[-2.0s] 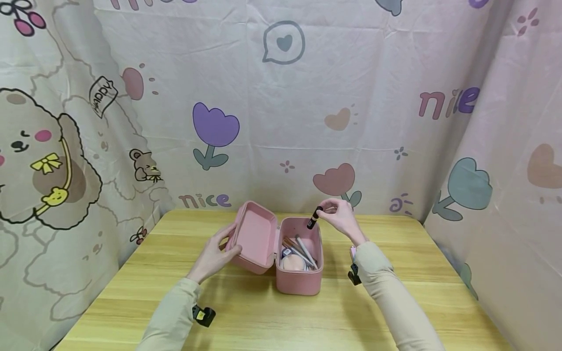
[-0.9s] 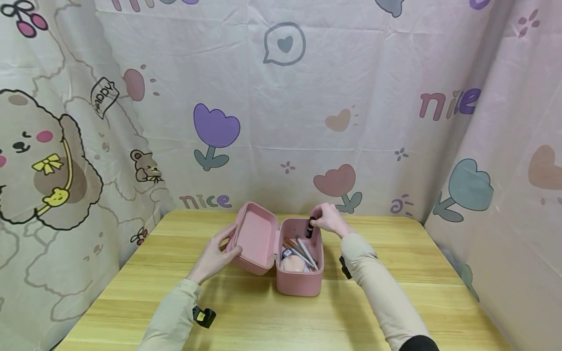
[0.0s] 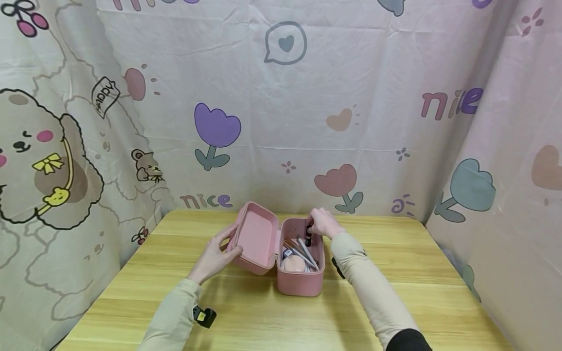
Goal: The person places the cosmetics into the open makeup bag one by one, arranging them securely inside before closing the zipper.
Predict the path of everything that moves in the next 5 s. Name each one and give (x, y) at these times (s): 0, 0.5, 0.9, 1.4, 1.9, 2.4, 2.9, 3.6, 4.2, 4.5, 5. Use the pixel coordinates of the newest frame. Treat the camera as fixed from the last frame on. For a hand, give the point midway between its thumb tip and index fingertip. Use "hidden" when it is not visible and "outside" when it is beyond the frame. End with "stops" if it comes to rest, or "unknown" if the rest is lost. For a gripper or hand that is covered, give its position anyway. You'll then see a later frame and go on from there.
pink and blue gradient cosmetic tube: (356, 258) (356, 258) (356, 258) (356, 258) (356, 258) (356, 258) (356, 258) (357, 260) (356, 255) (355, 250) (350, 242)
right hand: (304, 230) (304, 231) (302, 230) (302, 224) (325, 223) (351, 241) (355, 251) (352, 250) (351, 245) (352, 242) (351, 234)

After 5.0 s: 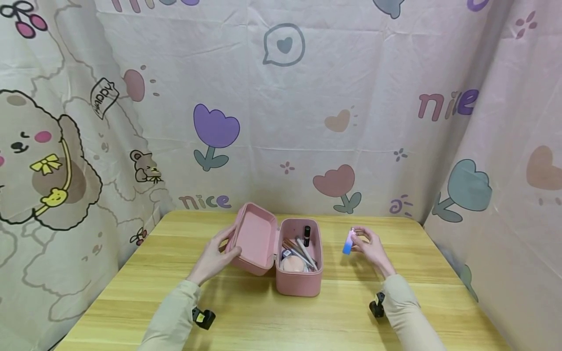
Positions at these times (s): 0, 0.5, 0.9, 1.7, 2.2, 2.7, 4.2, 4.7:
pink and blue gradient cosmetic tube: (349, 242) (342, 232) (330, 227) (316, 230) (313, 235) (313, 243) stops
right hand: (349, 234) (342, 225) (331, 220) (313, 222) (308, 230) (307, 236) (310, 232) (317, 242)

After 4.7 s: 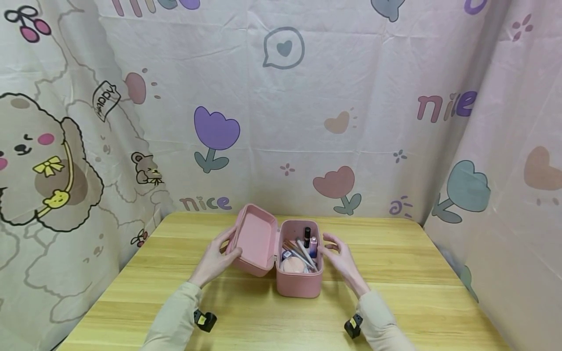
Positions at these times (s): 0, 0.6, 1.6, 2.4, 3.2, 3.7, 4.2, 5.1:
left hand: (231, 238) (231, 237) (228, 238) (229, 237) (242, 238) (253, 240) (264, 240) (263, 245)
right hand: (317, 243) (316, 253) stops

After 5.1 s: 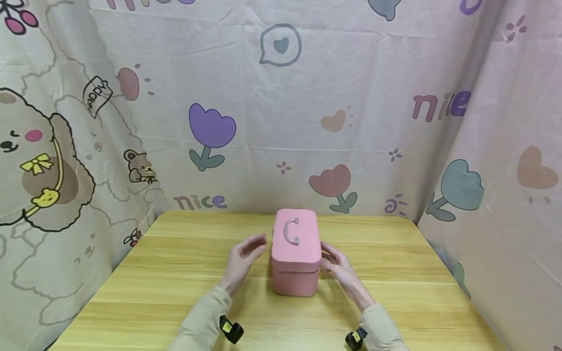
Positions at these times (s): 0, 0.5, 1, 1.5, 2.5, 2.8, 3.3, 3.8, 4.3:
left hand: (259, 244) (266, 254) (268, 258) (264, 259) (266, 259) (266, 260) (266, 261) stops
right hand: (314, 253) (316, 254) (317, 253) (320, 243) (300, 259) stops

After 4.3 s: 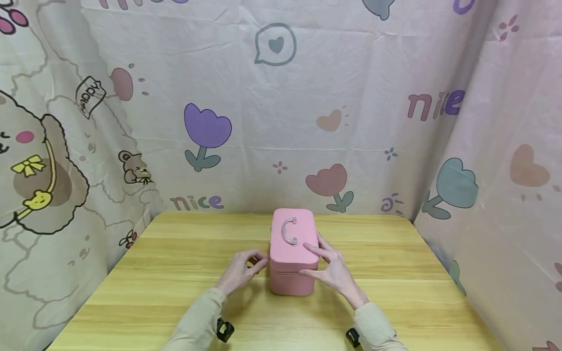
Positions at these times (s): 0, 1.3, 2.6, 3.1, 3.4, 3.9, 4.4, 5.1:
left hand: (262, 265) (265, 280) (288, 285) (288, 285) (286, 282) (273, 259) (268, 245) (272, 245)

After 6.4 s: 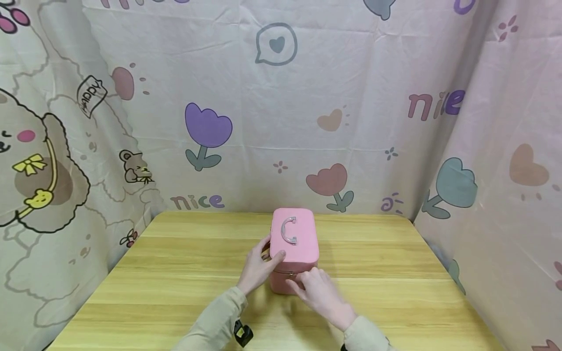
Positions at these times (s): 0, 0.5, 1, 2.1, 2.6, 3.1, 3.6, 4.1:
right hand: (289, 291) (287, 286) (289, 290) (294, 290) (304, 288) (316, 283) (307, 283) (298, 284)

